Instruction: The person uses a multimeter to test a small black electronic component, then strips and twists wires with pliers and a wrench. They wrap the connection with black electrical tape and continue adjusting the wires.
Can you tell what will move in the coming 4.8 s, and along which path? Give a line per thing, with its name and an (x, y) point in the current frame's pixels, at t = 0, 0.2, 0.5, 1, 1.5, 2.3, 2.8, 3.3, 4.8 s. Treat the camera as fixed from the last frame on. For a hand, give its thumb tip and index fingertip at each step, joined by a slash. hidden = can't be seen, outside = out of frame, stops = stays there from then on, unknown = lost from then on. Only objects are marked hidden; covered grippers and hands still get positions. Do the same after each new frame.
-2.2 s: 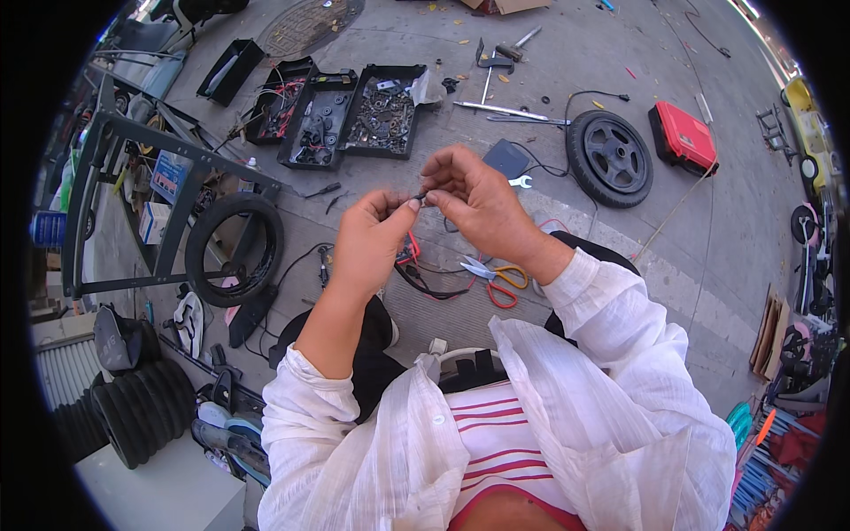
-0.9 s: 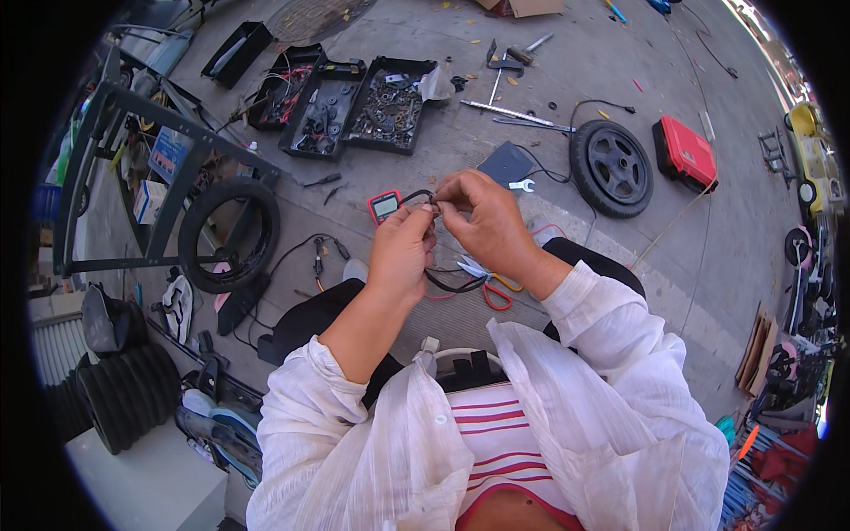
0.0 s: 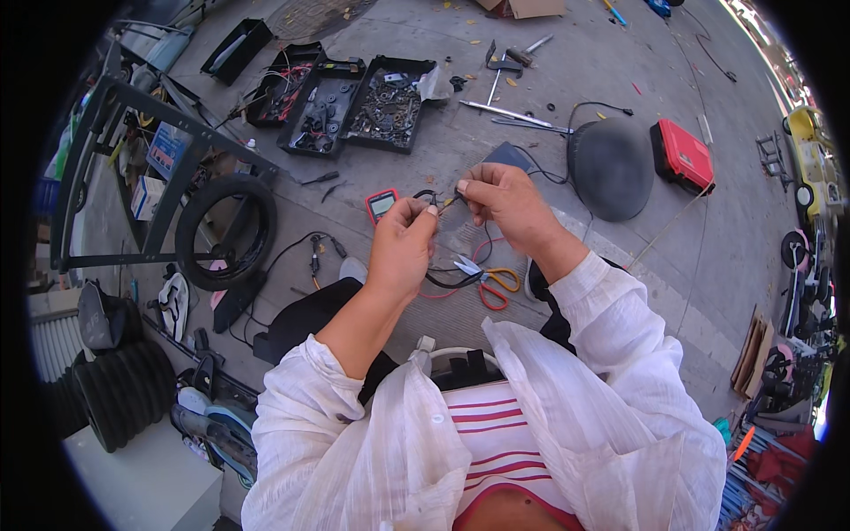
black electrical cable: (433, 200) (440, 202) (441, 204) (425, 205) (422, 237) (437, 213) (435, 210) (435, 209) (442, 217)
left hand: (435, 207)/(432, 213) (440, 210)/(437, 215) (439, 210)/(439, 215) (419, 205)/(425, 208) (426, 221)/(423, 225) (433, 216)/(439, 211) (432, 211)/(443, 195) (434, 213)/(442, 191) (436, 220)/(450, 213)
right hand: (458, 187)/(459, 193) (455, 197)/(456, 191) (456, 199)/(457, 196) (436, 210)/(436, 206) (445, 241)/(435, 229) (448, 222)/(451, 211) (448, 218)/(453, 206) (450, 220)/(455, 211) (460, 206)/(450, 187)

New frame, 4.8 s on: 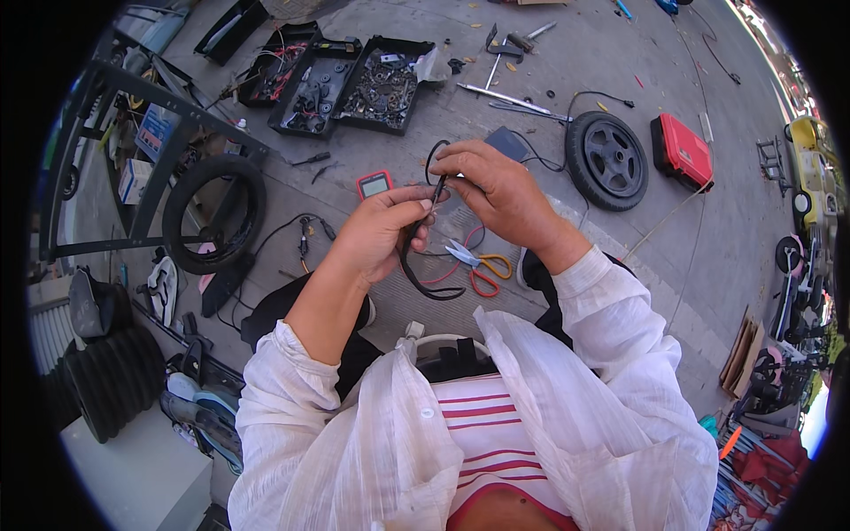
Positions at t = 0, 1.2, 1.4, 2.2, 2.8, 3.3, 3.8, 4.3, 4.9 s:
black electrical cable: (434, 200) (428, 201) (430, 200) (430, 191) (432, 191) (428, 195) (424, 257) (430, 260) (418, 181)
left hand: (428, 203)/(443, 197) (420, 198)/(432, 194) (422, 200)/(434, 195) (426, 195)/(432, 180) (427, 193)/(439, 182) (420, 194)/(426, 180) (394, 189)/(403, 175) (406, 190)/(412, 177) (411, 190)/(418, 176)
right hand: (454, 189)/(444, 169) (443, 217)/(440, 204) (445, 215)/(443, 203) (447, 195)/(440, 205) (449, 205)/(444, 195) (434, 198)/(444, 210) (431, 217)/(436, 202) (419, 211)/(429, 196) (424, 191)/(421, 196)

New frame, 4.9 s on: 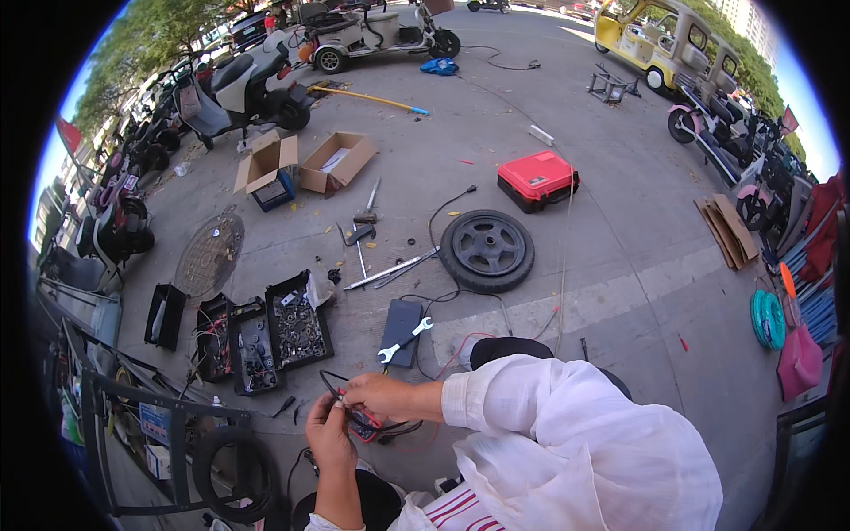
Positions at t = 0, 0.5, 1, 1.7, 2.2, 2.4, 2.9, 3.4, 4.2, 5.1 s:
left hand: (337, 404)/(335, 393) (329, 405)/(327, 393) (332, 408)/(330, 397) (331, 400)/(332, 387) (335, 404)/(336, 389) (338, 405)/(338, 391) (340, 405)/(339, 390) (336, 409)/(344, 407) stops
right hand: (343, 400)/(347, 403) (353, 412)/(342, 404) (349, 411)/(343, 400) (347, 396)/(342, 386) (354, 405)/(342, 399) (352, 407)/(343, 403) (345, 395)/(346, 394) stops

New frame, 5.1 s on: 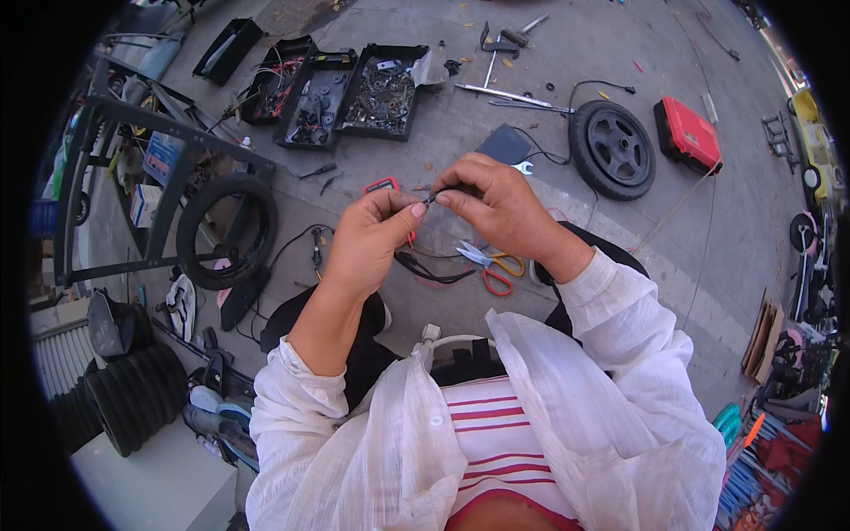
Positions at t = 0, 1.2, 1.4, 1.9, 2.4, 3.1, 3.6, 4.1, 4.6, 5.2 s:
black electrical cable: (428, 200) (431, 204) (431, 201) (363, 165) (347, 178) (377, 155) (397, 174) (419, 174) (418, 172) (417, 155)
double open-ended wrench with black tape on its handle: (505, 169) (505, 169) (505, 169) (505, 169) (489, 149) (416, 161) (418, 180) (415, 173) (418, 174) (419, 184)
left hand: (420, 207)/(423, 209) (425, 211)/(430, 212) (423, 206)/(429, 211) (356, 174)/(370, 175) (342, 182)/(352, 188) (373, 157)/(380, 157) (393, 182)/(398, 177) (411, 181)/(413, 169) (411, 181)/(417, 171) (421, 184)/(426, 179)
right hand: (446, 198)/(443, 189) (447, 202)/(444, 192) (454, 188)/(447, 173) (543, 154)/(545, 156) (498, 170)/(494, 165) (438, 155)/(433, 156) (436, 172)/(436, 178) (429, 170)/(423, 178) (431, 170)/(420, 174) (442, 191)/(434, 171)

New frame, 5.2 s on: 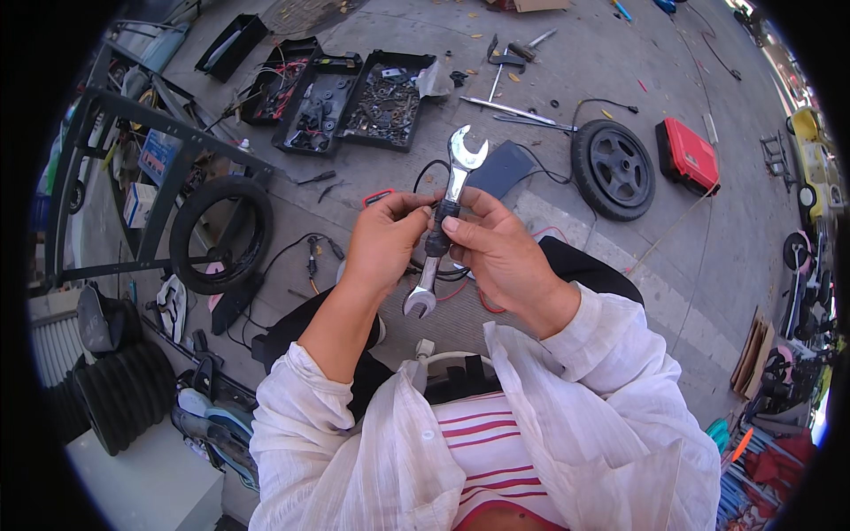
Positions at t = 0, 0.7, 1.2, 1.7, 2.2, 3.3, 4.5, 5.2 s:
black electrical cable: (425, 177) (442, 196) (460, 235) (459, 224) (441, 234) (433, 369) (436, 363) (437, 342)
double open-ended wrench with black tape on its handle: (442, 226) (454, 245) (449, 223) (446, 184) (441, 216) (440, 374) (426, 367) (426, 367)
left hand: (429, 208)/(433, 202) (449, 237)/(455, 222) (450, 250)/(453, 232) (447, 230)/(453, 223) (432, 240)/(432, 238) (421, 377)/(422, 370) (431, 363)/(429, 359) (425, 346)/(431, 346)
right hand: (452, 219)/(445, 197) (468, 214)/(467, 219) (484, 181)/(480, 190) (480, 177)/(481, 179) (451, 199)/(447, 194) (470, 363)/(475, 351) (451, 378)/(450, 367) (464, 381)/(454, 363)

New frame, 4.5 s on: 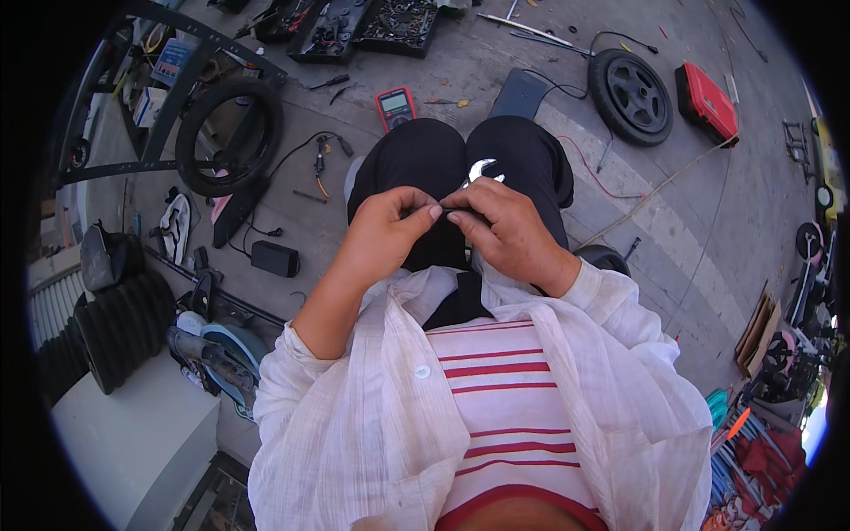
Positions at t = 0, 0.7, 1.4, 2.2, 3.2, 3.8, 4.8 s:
black electrical cable: (442, 207) (444, 189) (432, 184) (398, 165) (451, 137) (424, 176) (420, 160)
double open-ended wrench with black tape on its handle: (456, 202) (456, 202) (456, 202) (456, 202) (456, 202) (456, 202) (417, 199)
left hand: (437, 209)/(436, 211) (431, 189)/(438, 196) (418, 188)/(421, 198) (388, 169)/(387, 185) (438, 144)/(430, 152) (414, 181)/(416, 183) (413, 166)/(420, 170)
right hand: (459, 220)/(458, 208) (474, 230)/(463, 203) (433, 264)/(415, 253) (447, 291)/(446, 275) (275, 356)/(274, 348) (439, 229)/(457, 216) (446, 193)/(425, 166)

